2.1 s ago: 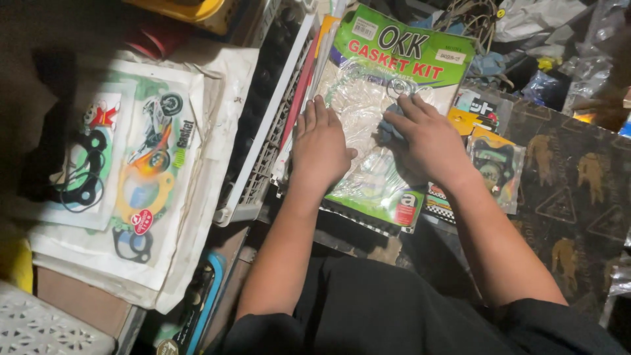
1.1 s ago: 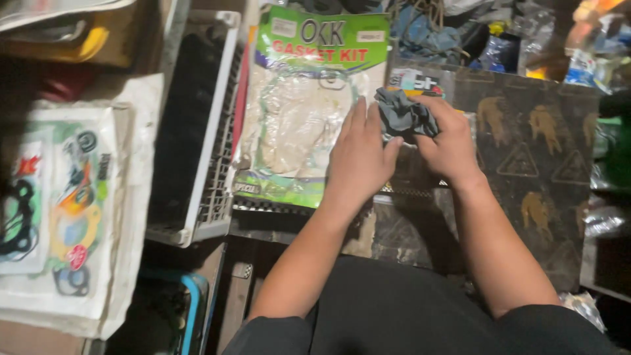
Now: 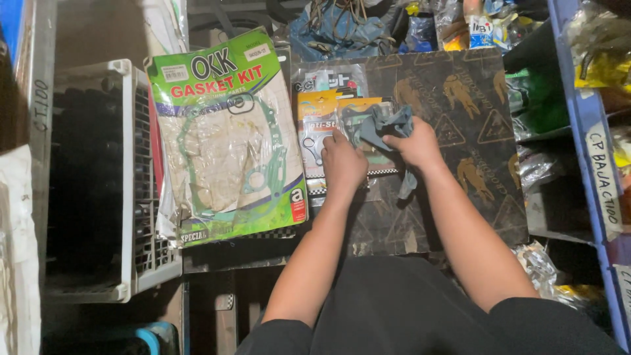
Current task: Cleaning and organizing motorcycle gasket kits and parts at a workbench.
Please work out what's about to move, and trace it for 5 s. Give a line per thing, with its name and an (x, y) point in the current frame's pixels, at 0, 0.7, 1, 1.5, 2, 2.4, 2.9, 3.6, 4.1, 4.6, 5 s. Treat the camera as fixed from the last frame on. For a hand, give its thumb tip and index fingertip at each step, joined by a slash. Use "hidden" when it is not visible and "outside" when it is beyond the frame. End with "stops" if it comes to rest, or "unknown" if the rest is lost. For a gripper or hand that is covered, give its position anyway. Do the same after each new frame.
blue-gray cleaning rag: (386, 128) (416, 115) (393, 102) (265, 135) (286, 131) (340, 123) (366, 128) (344, 119) (323, 105) (339, 104) (368, 103)
small clear gasket packets with green gaskets: (369, 136) (379, 127) (356, 117) (258, 132) (241, 148) (239, 143) stops
stack of orange Anti-Stick gasket packets: (323, 126) (323, 126) (323, 126) (323, 126) (323, 126) (323, 126) (323, 126) (323, 126) (340, 134) (349, 132) (374, 136)
left hand: (360, 151)/(334, 134) (361, 135)/(343, 118) (328, 137)/(298, 109) (209, 172)/(179, 149) (261, 160)/(237, 136) (333, 155)/(306, 125) (355, 153)/(325, 135) (358, 152)/(329, 141) (360, 157)/(331, 145) (377, 155)/(346, 142) (409, 159)/(376, 145)
right hand: (383, 141)/(399, 129) (405, 130)/(415, 113) (382, 125)/(390, 98) (281, 155)/(279, 134) (294, 152)/(297, 133) (347, 147)/(350, 129) (373, 147)/(379, 133) (360, 132)/(356, 111) (342, 110)/(338, 95) (361, 106)/(355, 95) (389, 108)/(381, 85)

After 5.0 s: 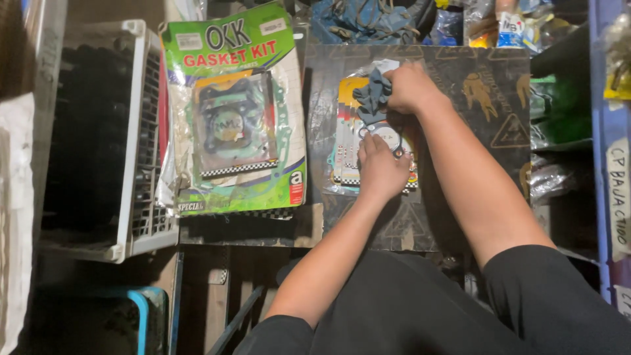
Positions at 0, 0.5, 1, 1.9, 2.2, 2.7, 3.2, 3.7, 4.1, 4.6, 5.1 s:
blue-gray cleaning rag: (373, 96) (408, 110) (411, 124) (461, 111) (427, 81) (281, 109) (284, 115) (293, 118) (310, 126) (442, 172) (478, 183)
red basket stacked with large OKK gasket kits: (235, 113) (235, 113) (235, 113) (235, 113) (235, 113) (235, 113) (235, 113) (237, 126) (252, 126) (369, 150) (400, 166)
stack of orange Anti-Stick gasket packets: (373, 130) (386, 127) (393, 128) (415, 128) (364, 114) (233, 137) (217, 145) (206, 143) (219, 145) (345, 169) (383, 190)
left hand: (406, 157)/(375, 140) (376, 145)/(362, 121) (381, 145)/(349, 111) (392, 121)/(365, 92) (327, 111)/(287, 70) (201, 134)/(158, 83) (195, 129)/(161, 109) (194, 141)/(157, 136) (198, 145)/(163, 131) (315, 155)/(277, 125) (343, 179)/(293, 143)
right hand: (393, 103)/(388, 78) (404, 129)/(432, 112) (401, 141)/(435, 129) (452, 122)/(462, 110) (434, 105)/(428, 81) (296, 133)/(293, 121) (291, 133)/(309, 120) (295, 146)/(301, 135) (310, 154)/(307, 141) (415, 196)/(422, 181) (454, 207)/(462, 191)

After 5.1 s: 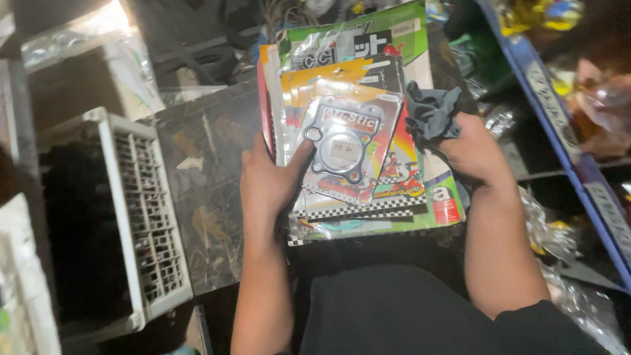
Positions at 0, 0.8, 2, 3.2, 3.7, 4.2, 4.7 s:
blue-gray cleaning rag: (431, 113) (353, 110) (181, 202) outside outside outside hidden
red basket stacked with large OKK gasket kits: (363, 126) (301, 177) outside outside outside outside outside
stack of orange Anti-Stick gasket packets: (350, 141) (299, 182) (183, 320) outside outside outside outside
left hand: (315, 146)/(266, 139) (256, 255)/(213, 248) outside outside outside unknown
right hand: (420, 142)/(422, 126) (371, 135)/(344, 122) (214, 233)/(183, 214) outside outside outside unknown

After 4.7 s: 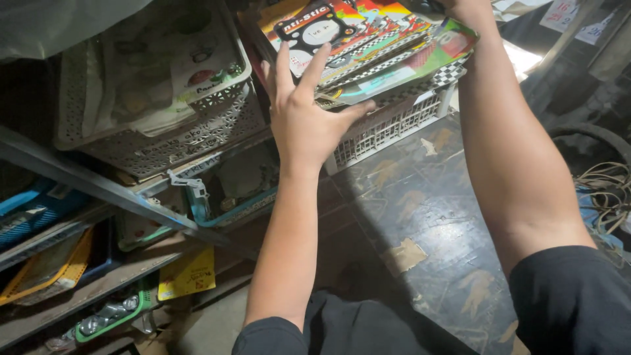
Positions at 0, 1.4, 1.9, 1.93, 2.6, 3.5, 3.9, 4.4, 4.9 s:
blue-gray cleaning rag: hidden (361, 32) (408, 37) (417, 39) (535, 59) (538, 12) (542, 21) (569, 17) (620, 50)
red basket stacked with large OKK gasket kits: (380, 74) (303, 54) (301, 63) (320, 96) stops
stack of orange Anti-Stick gasket packets: (340, 35) (288, 3) (311, 11) (319, 18) stops
yellow plastic basket: hidden hidden hidden hidden hidden (448, 39) (452, 49) (473, 41) (502, 53)
colorful gasket pack with loose gaskets: hidden hidden hidden hidden (458, 12) (458, 12) (466, 17) (479, 22) (512, 35)
left hand: (370, 106)/(329, 49) (334, 83)/(338, 35) (378, 80)/(376, 51) (397, 79)/(389, 49) (478, 100)/(460, 62) (484, 76)/(438, 49) (485, 64)/(432, 44) (464, 48)/(450, 46) (490, 73)/(479, 67)

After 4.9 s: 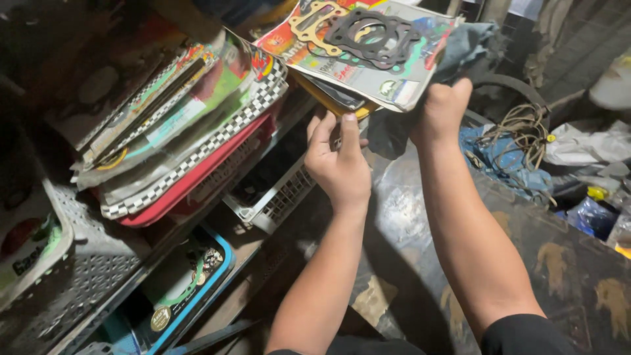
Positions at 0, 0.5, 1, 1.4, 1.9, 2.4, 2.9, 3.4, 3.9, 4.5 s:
blue-gray cleaning rag: (461, 54) (585, 185) (566, 331) (541, 352) (600, 350) (549, 307) (532, 311) (546, 304) (525, 288) (544, 300)
yellow plastic basket: (355, 84) (465, 138) (527, 244) (524, 267) (516, 262) (518, 268) (508, 272) (522, 239) (514, 248) (513, 255)
colorful gasket pack with loose gaskets: (363, 47) (487, 127) (542, 257) (535, 278) (533, 276) (517, 263) (520, 265) (542, 272) (550, 273) (578, 290)
left hand: (349, 115)/(338, 107) (442, 193)/(435, 182) (465, 264)/(463, 258) (461, 282)/(461, 274) (460, 257)/(460, 247) (474, 255)/(466, 244) (486, 258)/(483, 252) (517, 271)/(509, 262) (518, 279)/(515, 276) (521, 288)/(518, 285)
right hand: (426, 82)/(437, 68) (546, 182)/(564, 157) (552, 326)/(575, 312) (545, 352)/(560, 340) (607, 352)/(615, 347) (552, 317)/(556, 308) (530, 315)/(533, 310) (555, 298)/(550, 296) (520, 300)/(524, 299) (525, 293)/(528, 299)

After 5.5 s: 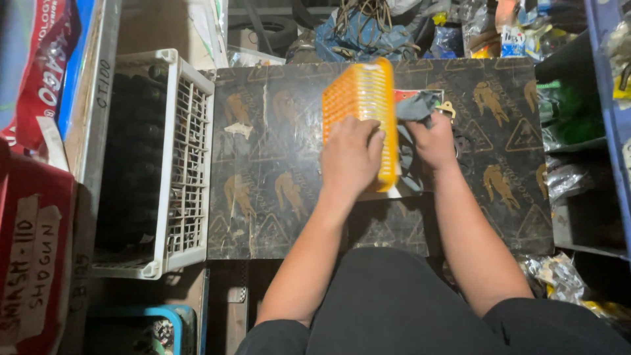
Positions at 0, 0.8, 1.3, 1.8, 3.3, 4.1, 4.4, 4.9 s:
blue-gray cleaning rag: (416, 110) (439, 111) (426, 109) (419, 121) (422, 112) (431, 121) (429, 120) (376, 151)
yellow plastic basket: (360, 123) (388, 118) (377, 118) (379, 133) (391, 140) (385, 124) (379, 122) (368, 121)
left hand: (380, 135)/(375, 129) (366, 126)/(350, 102) (359, 129)/(345, 106) (359, 139)/(348, 122) (363, 113)/(366, 111) (364, 123)/(340, 97) (348, 118)/(347, 105) (335, 109)/(338, 101)
right hand: (406, 121)/(406, 119) (417, 123)/(431, 115) (409, 121)/(422, 116) (404, 134)/(415, 129) (412, 135)/(421, 118) (424, 135)/(420, 138) (415, 129)/(417, 125) (380, 167)/(376, 130)

